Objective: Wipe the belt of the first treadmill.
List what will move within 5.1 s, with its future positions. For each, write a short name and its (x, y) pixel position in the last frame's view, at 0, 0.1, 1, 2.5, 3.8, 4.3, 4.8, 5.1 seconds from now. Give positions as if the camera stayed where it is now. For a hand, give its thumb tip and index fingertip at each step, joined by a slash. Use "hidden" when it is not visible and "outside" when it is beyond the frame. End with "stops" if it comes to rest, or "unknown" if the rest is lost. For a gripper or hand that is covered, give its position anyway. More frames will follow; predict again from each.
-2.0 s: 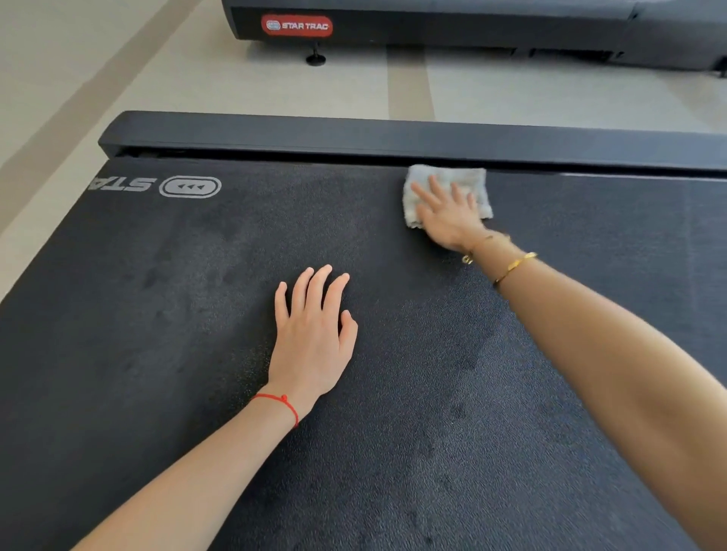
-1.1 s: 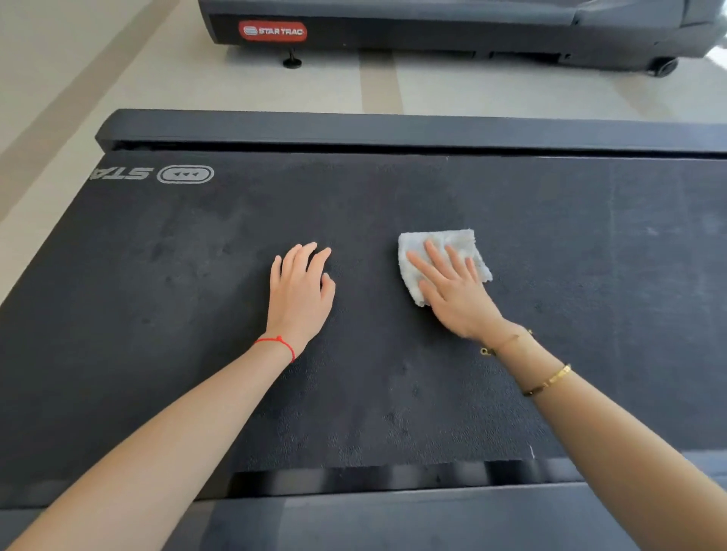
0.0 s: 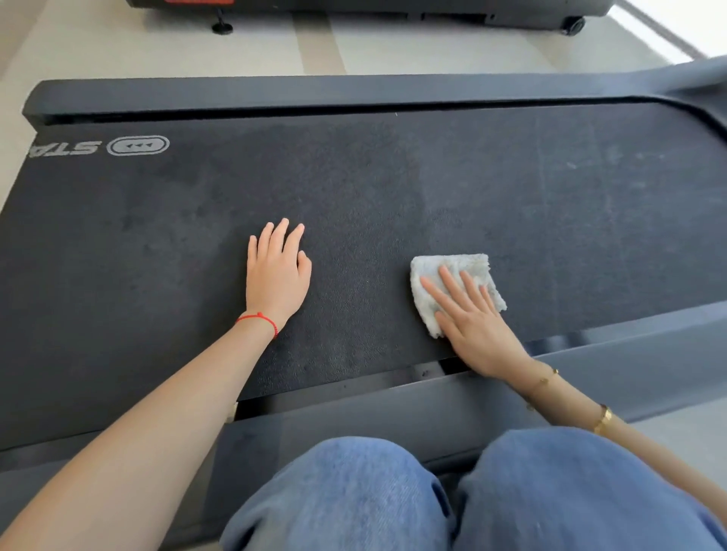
light gray folded cloth: (456, 292) (453, 280) (448, 196) (404, 158) (443, 160) (453, 270) (465, 305) (495, 234)
left hand: (297, 251)/(296, 224) (298, 250)/(295, 225) (351, 238)/(341, 213) (355, 218)/(342, 195) stops
right hand: (441, 309)/(425, 275) (436, 297)/(421, 264) (440, 211)/(422, 188) (399, 170)/(381, 152) (433, 173)/(417, 155) (462, 289)/(436, 269) (474, 332)/(444, 312) (485, 251)/(467, 226)

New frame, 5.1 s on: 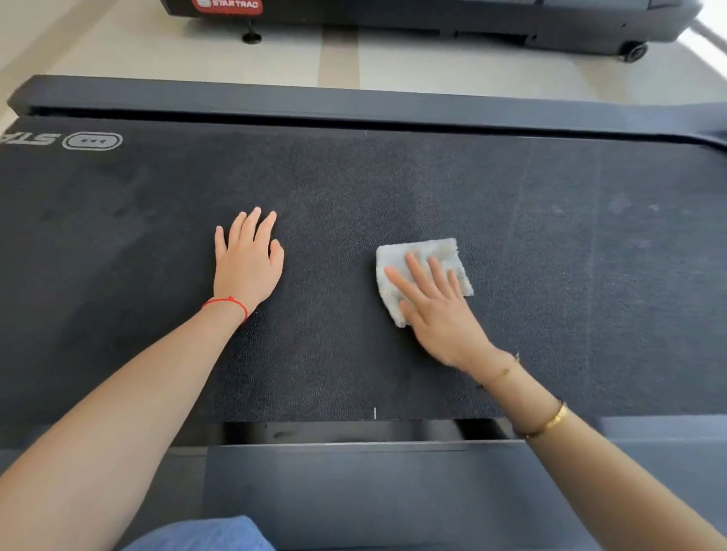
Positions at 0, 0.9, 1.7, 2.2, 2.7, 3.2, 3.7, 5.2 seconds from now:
light gray folded cloth: (423, 279) (383, 305) (448, 219) (452, 180) (440, 161) (399, 156) (426, 190) (445, 320)
left hand: (272, 239)/(268, 211) (271, 240)/(267, 213) (321, 240)/(315, 212) (336, 242)/(330, 215) stops
right hand: (407, 297)/(392, 265) (380, 329)/(356, 299) (426, 228)/(422, 205) (431, 188)/(429, 169) (421, 169)/(417, 151) (385, 166)/(378, 147) (414, 206)/(399, 184) (430, 337)/(420, 298)

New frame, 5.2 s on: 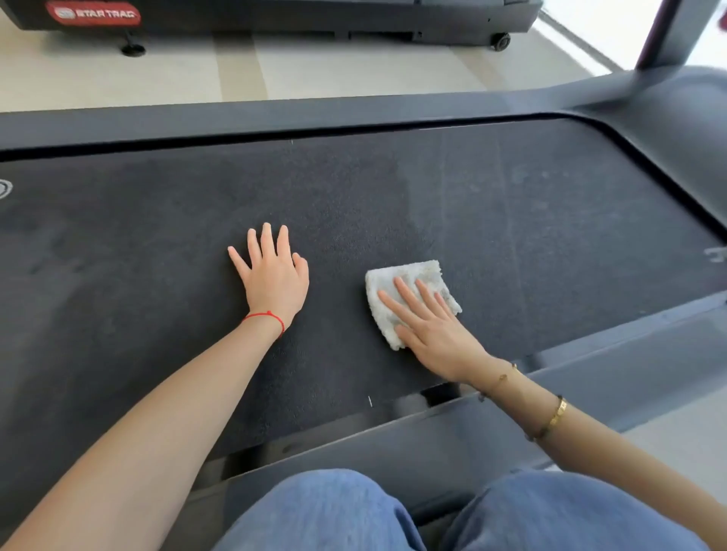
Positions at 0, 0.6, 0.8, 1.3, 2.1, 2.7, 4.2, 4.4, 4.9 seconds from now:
light gray folded cloth: (410, 302) (438, 229) (430, 194) (435, 183) (368, 158) (417, 188) (432, 340) (468, 274) (479, 261)
left hand: (293, 256)/(280, 229) (342, 240)/(332, 215) (353, 237)/(339, 215) (354, 238)/(339, 215) (353, 240)/(339, 217) (355, 239)/(341, 217) (352, 262)/(346, 236) stops
right hand: (401, 320)/(384, 288) (430, 242)/(415, 217) (414, 207)/(403, 187) (424, 195)/(411, 176) (359, 171)/(343, 155) (410, 204)/(392, 187) (440, 363)/(409, 345) (462, 291)/(440, 267) (470, 278)/(451, 255)

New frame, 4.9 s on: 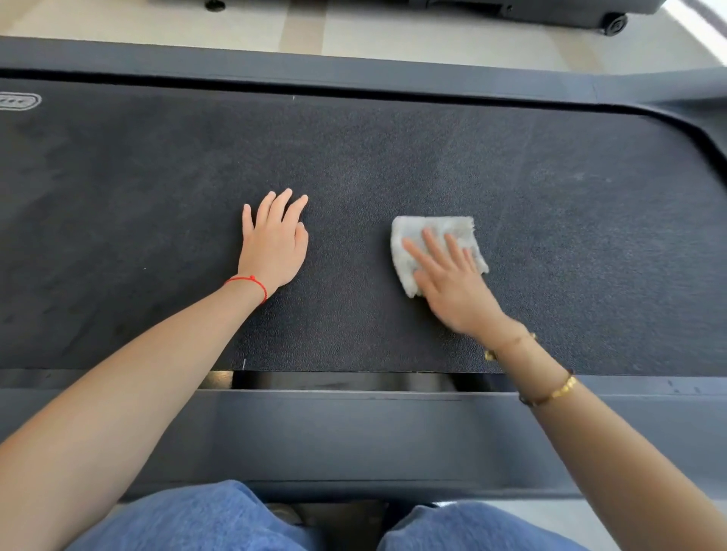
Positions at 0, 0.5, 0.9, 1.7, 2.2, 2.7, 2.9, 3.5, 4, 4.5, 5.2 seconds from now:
light gray folded cloth: (436, 253) (428, 272) (410, 323) (484, 186) (467, 179) (435, 226) (470, 153) (466, 120) (443, 127) (425, 210) (472, 191)
left hand: (296, 222)/(299, 194) (296, 224)/(299, 196) (320, 227)/(324, 201) (359, 218)/(355, 193) (360, 219)/(355, 192) (359, 221)/(355, 193) (360, 218)/(354, 192) (360, 218)/(355, 192) (360, 220)/(354, 194) stops
right hand: (420, 271)/(408, 240) (418, 290)/(402, 257) (398, 351)/(377, 313) (467, 199)/(456, 175) (462, 194)/(443, 172) (437, 250)/(411, 227) (458, 166)/(446, 145) (450, 132)/(443, 112) (430, 140)/(419, 121) (426, 229)/(403, 206) (461, 205)/(449, 180)

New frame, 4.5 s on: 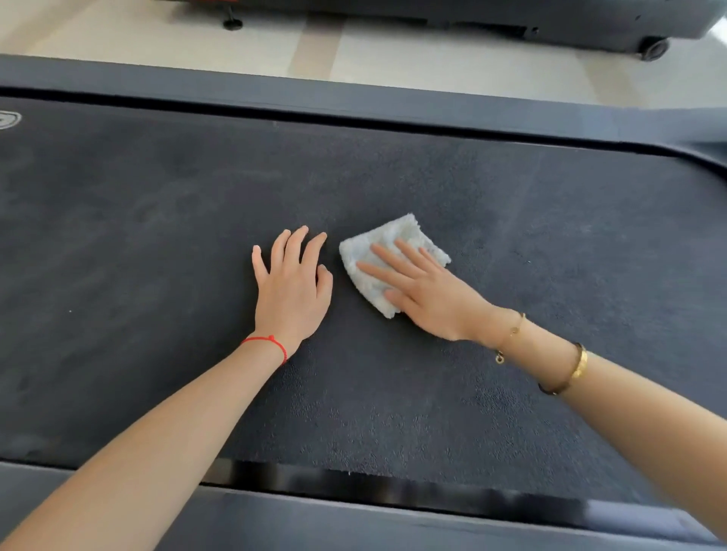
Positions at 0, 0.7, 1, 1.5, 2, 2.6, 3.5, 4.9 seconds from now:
light gray folded cloth: (393, 262) (454, 241) (424, 306) (449, 340) (495, 361) (534, 299) (532, 191) (544, 189)
left hand: (317, 266)/(317, 235) (313, 266)/(317, 234) (320, 266)/(317, 235) (323, 267)/(319, 235) (322, 270)/(318, 239) (404, 264)/(400, 229) stops
right hand: (393, 284)/(369, 255) (440, 257)/(428, 225) (405, 335)/(389, 296) (430, 371)/(412, 328) (469, 383)/(455, 339) (505, 316)/(495, 277) (515, 205)/(502, 180) (527, 208)/(516, 179)

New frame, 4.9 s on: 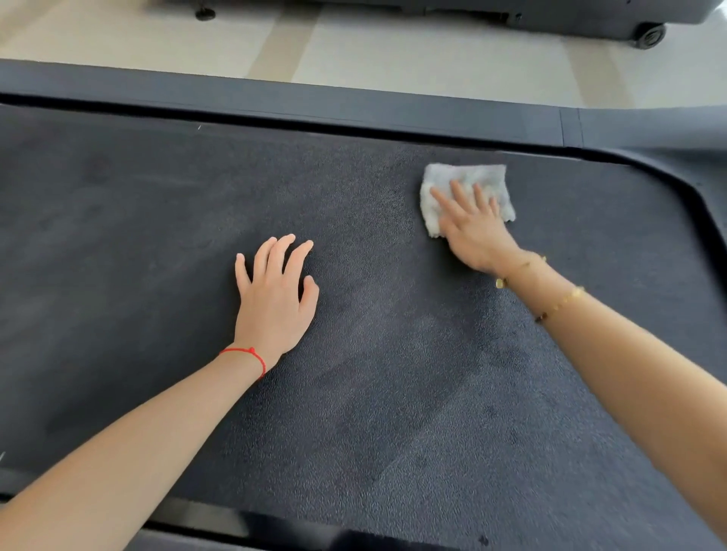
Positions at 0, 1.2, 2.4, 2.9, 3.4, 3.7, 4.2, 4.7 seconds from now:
light gray folded cloth: (466, 199) (447, 373) (492, 395) (559, 304) (568, 227) (507, 234) (498, 192) (626, 175)
left hand: (305, 278)/(304, 245) (304, 279)/(304, 246) (303, 281)/(304, 249) (401, 293)/(401, 258) (412, 279)/(410, 247) stops
right hand: (447, 219)/(439, 187) (426, 399)/(411, 351) (460, 412)/(452, 362) (535, 319)/(525, 280) (548, 242)/(534, 210) (495, 257)/(477, 226) (478, 209)/(466, 183) (600, 186)/(602, 162)

